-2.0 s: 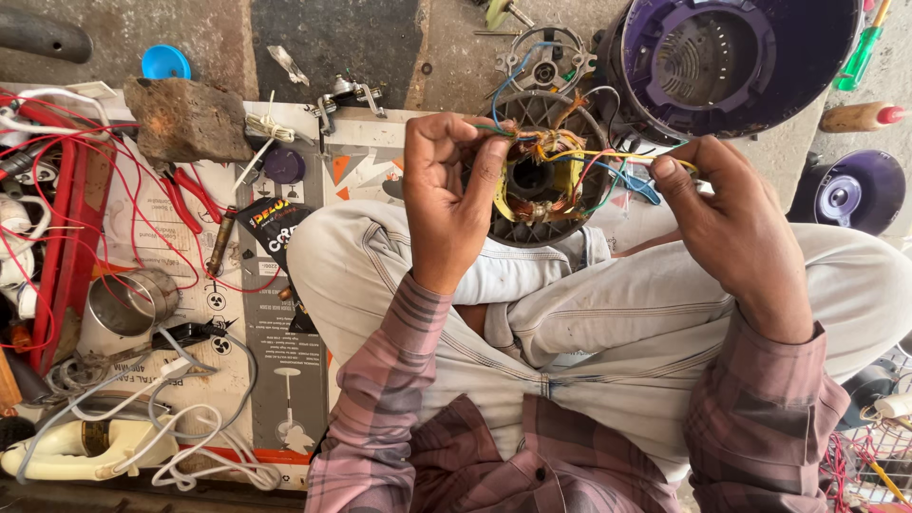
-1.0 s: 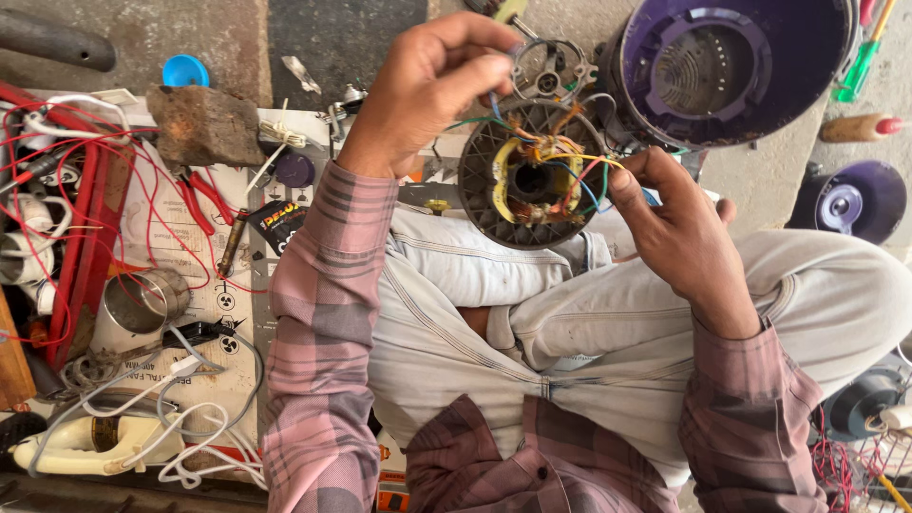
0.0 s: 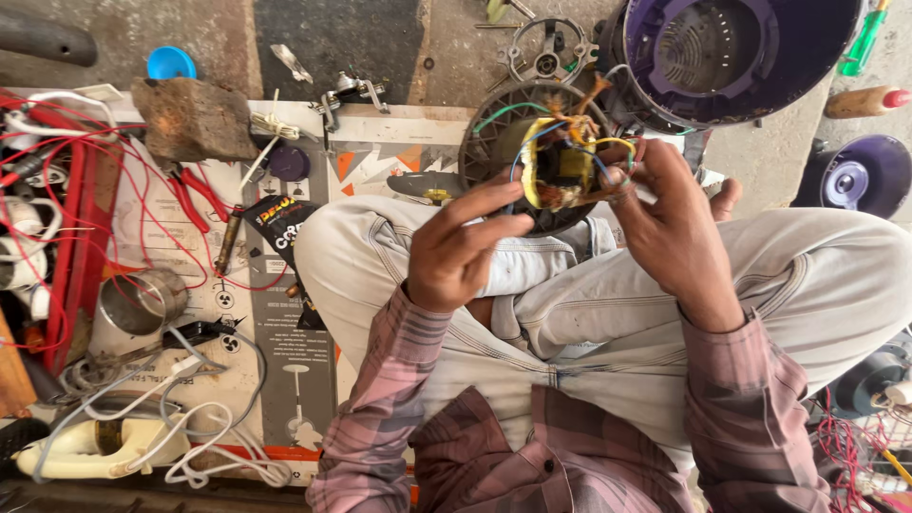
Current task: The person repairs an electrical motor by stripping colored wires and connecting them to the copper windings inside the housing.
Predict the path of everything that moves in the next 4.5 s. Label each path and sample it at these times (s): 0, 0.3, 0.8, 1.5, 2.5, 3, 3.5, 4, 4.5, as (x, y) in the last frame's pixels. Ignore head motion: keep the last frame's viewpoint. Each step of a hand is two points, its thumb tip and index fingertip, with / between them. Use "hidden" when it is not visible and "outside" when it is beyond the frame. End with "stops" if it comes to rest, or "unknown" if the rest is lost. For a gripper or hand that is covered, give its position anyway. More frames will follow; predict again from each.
motor stator with copper windings and colored wires: (559, 162) (556, 160) (555, 155) (544, 149) stops
left hand: (503, 222)/(522, 215) (520, 217)/(532, 206) (528, 215)/(522, 202) (527, 207)/(529, 189) (527, 213)/(538, 190) stops
right hand: (607, 172)/(609, 154) (611, 177)/(620, 152) (649, 214)/(668, 190) (556, 215)/(557, 218) (573, 213)/(581, 206) (552, 208)/(565, 203) (567, 215)/(558, 225) (554, 213)/(565, 209) (545, 229)/(570, 204)

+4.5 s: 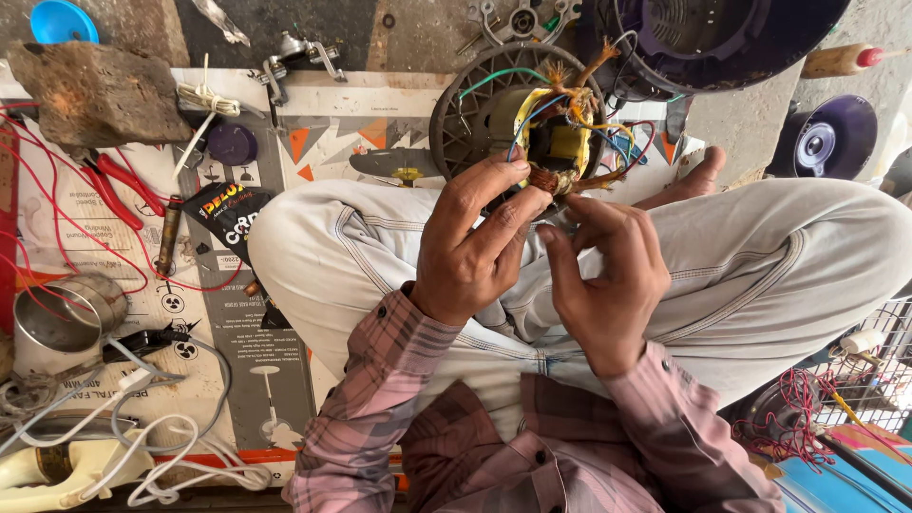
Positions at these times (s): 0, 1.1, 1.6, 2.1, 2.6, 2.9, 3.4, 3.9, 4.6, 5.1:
left hand: (522, 212)/(542, 189) (522, 212)/(540, 194) (524, 214)/(538, 196) (524, 206)/(524, 192) (526, 195)/(524, 182) (528, 190)/(526, 176) (521, 194)/(522, 178) (526, 200)/(531, 189) (522, 200)/(530, 187) (542, 200)/(540, 181)
right hand: (548, 228)/(576, 200) (552, 209)/(564, 207) (560, 230)/(552, 238) (590, 196)/(588, 187) (588, 193)/(597, 178) (583, 184)/(595, 180) (576, 203)/(613, 205) (550, 200)/(572, 194) (571, 207)/(545, 218) (585, 206)/(631, 186)

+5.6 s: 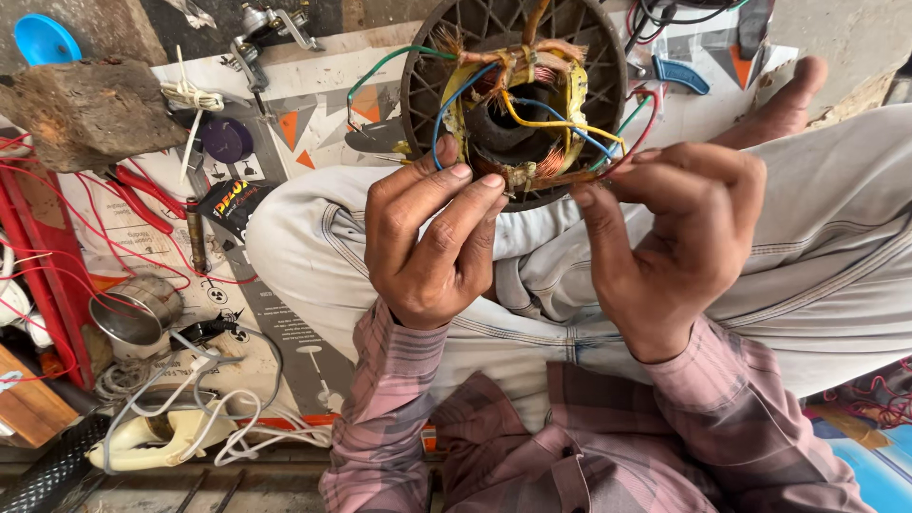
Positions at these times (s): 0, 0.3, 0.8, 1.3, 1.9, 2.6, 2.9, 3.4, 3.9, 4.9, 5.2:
motor stator with copper windings and colored wires: (519, 117) (529, 115) (525, 116) (527, 123) (524, 128) (512, 135) (513, 134) (513, 133) (519, 145) (528, 138) (530, 140)
left hand: (506, 188)/(493, 180) (515, 192)/(496, 185) (518, 196)/(497, 185) (507, 206)/(501, 195) (507, 208)/(501, 199) (491, 200)/(473, 192) (501, 205)/(482, 191) (490, 201)/(469, 194) (492, 212)/(475, 211) (495, 232)/(503, 222) (493, 237)/(506, 220)
right hand: (581, 181)/(623, 168) (564, 184)/(596, 165) (566, 190)/(598, 173) (536, 197)/(555, 158) (528, 210)/(533, 178) (568, 198)/(556, 186) (562, 183)/(557, 178) (606, 167)/(602, 175) (544, 223)/(562, 204) (543, 229)/(543, 244) (549, 229)/(547, 231)

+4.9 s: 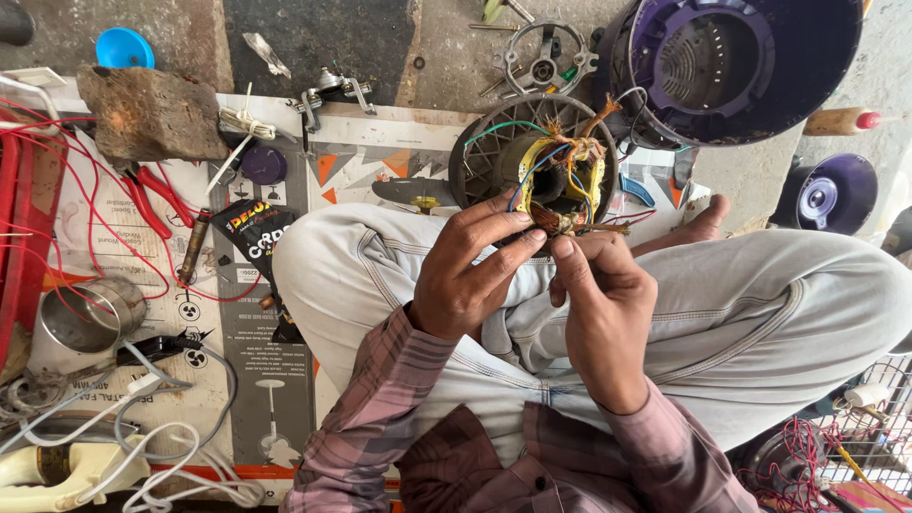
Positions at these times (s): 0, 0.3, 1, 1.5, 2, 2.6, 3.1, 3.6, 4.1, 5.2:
left hand: (522, 250)/(540, 234) (519, 254)/(540, 235) (529, 250)/(542, 228) (532, 254)/(539, 241) (529, 263)/(535, 248) (528, 259)/(527, 254) (510, 255)/(529, 243) (511, 262)/(520, 241) (496, 244)/(494, 239) (556, 228)/(559, 210)
right hand: (562, 249)/(558, 263) (564, 251)/(561, 254) (572, 242)/(560, 250) (563, 254)/(560, 242) (564, 257)/(551, 259) (543, 270)/(539, 254) (560, 258)/(545, 259) (542, 271)/(536, 251) (561, 244)/(568, 233) (601, 219)/(613, 207)

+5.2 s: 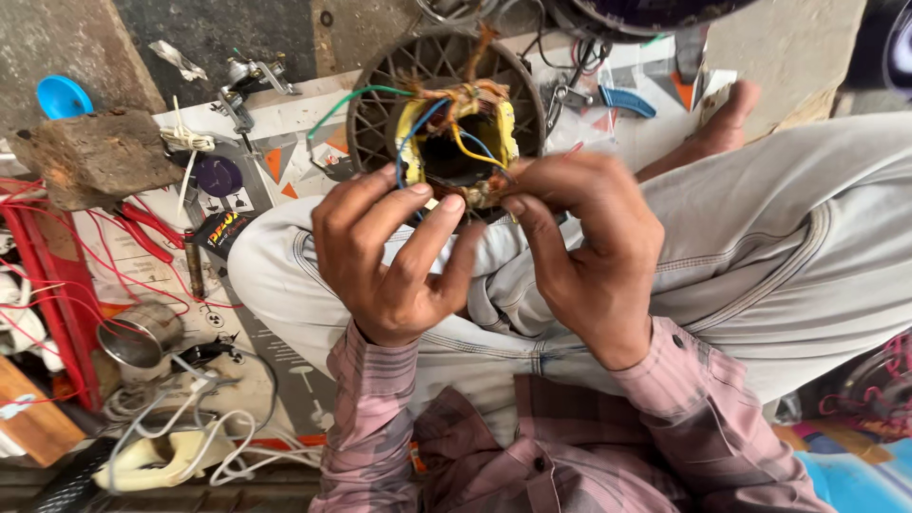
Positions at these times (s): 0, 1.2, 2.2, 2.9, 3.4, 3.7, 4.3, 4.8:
left hand: (468, 215)/(448, 203) (455, 203)/(446, 200) (462, 215)/(458, 233) (465, 218)/(431, 229) (459, 218)/(441, 225) (455, 224)/(438, 220) stops
right hand: (518, 196)/(522, 183) (508, 258)/(489, 229) (530, 232)/(508, 207) (528, 211)/(506, 197) (533, 224)/(517, 222) (520, 216)/(525, 194) (508, 203)/(522, 197) (498, 198)/(503, 211)

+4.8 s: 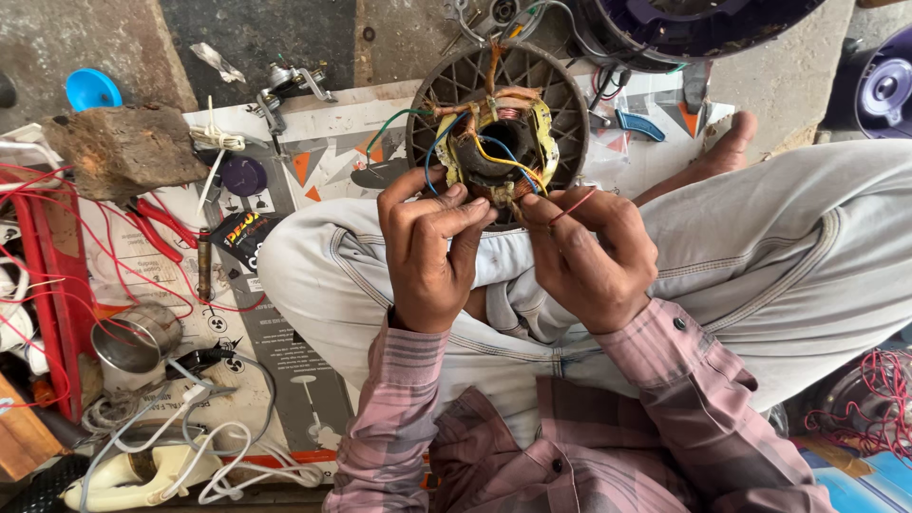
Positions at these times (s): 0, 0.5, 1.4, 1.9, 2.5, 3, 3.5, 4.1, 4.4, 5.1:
motor stator with copper windings and colored wires: (499, 150) (496, 155) (488, 163) (484, 169) (481, 183) (511, 182) (500, 181) (473, 188) (486, 191) (503, 210)
short brown wire sleeve: hidden hidden hidden hidden outside outside outside outside outside (520, 423)
left hand: (494, 209)/(479, 207) (500, 215)/(482, 207) (498, 224)/(486, 205) (495, 230)/(481, 211) (523, 256)/(506, 237) (519, 248)/(490, 221) (509, 243)/(511, 236) (513, 262)/(517, 270) (518, 266)/(502, 267) (529, 398)/(529, 370)
right hand: (532, 193)/(541, 202) (546, 199)/(547, 194) (583, 196)/(575, 197) (554, 211)/(565, 206) (584, 236)/(547, 212) (580, 222)/(578, 194) outside outside outside (556, 394)/(558, 378)

